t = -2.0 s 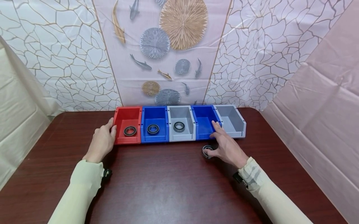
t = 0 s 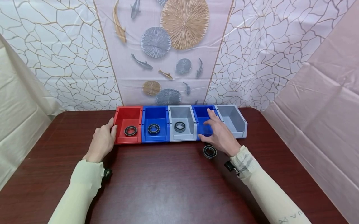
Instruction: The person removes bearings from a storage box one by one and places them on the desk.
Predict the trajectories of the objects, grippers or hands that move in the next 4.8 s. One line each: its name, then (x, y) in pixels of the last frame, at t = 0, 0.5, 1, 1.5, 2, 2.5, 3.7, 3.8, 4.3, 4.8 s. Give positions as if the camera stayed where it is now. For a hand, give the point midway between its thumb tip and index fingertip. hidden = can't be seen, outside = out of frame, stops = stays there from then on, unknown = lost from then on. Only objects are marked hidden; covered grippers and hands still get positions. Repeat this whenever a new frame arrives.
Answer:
right hand: (204, 130) (203, 127) (201, 124) (198, 122) (195, 120) (193, 119) (188, 118) (188, 118) (185, 119) (184, 120)

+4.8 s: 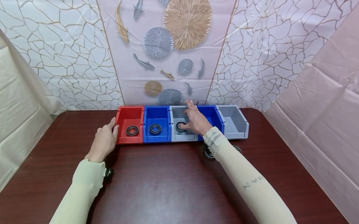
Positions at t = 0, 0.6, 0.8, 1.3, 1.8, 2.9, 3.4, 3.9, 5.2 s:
right hand: (185, 120) (184, 121) (184, 121) (185, 124) (184, 126) (186, 129) unknown

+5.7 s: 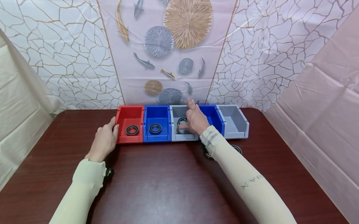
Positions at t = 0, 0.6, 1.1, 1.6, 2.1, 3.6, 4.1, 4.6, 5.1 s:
black and silver ball bearing: (183, 122) (182, 123) (182, 126) (182, 129) (183, 134) (186, 147) (185, 151) (184, 153) (183, 153)
right hand: (187, 127) (186, 128) (186, 131) (187, 134) (188, 138) (189, 149) (188, 153) (188, 156) (187, 157)

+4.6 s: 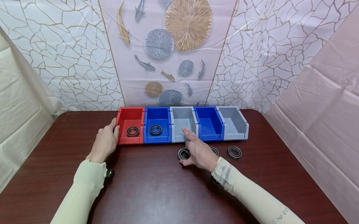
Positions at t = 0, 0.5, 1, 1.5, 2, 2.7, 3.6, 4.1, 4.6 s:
right hand: (188, 157) (187, 158) (187, 158) (185, 155) (183, 146) (178, 137) (170, 130) (168, 127) (166, 125)

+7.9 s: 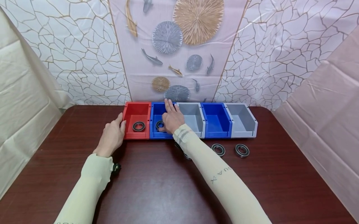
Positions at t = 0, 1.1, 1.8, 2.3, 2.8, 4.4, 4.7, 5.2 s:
black and silver ball bearing: (162, 126) (161, 125) (162, 124) (163, 123) (163, 121) (166, 129) (167, 134) (165, 141)
right hand: (166, 128) (166, 128) (167, 127) (168, 127) (168, 126) (172, 135) (171, 138) (170, 145)

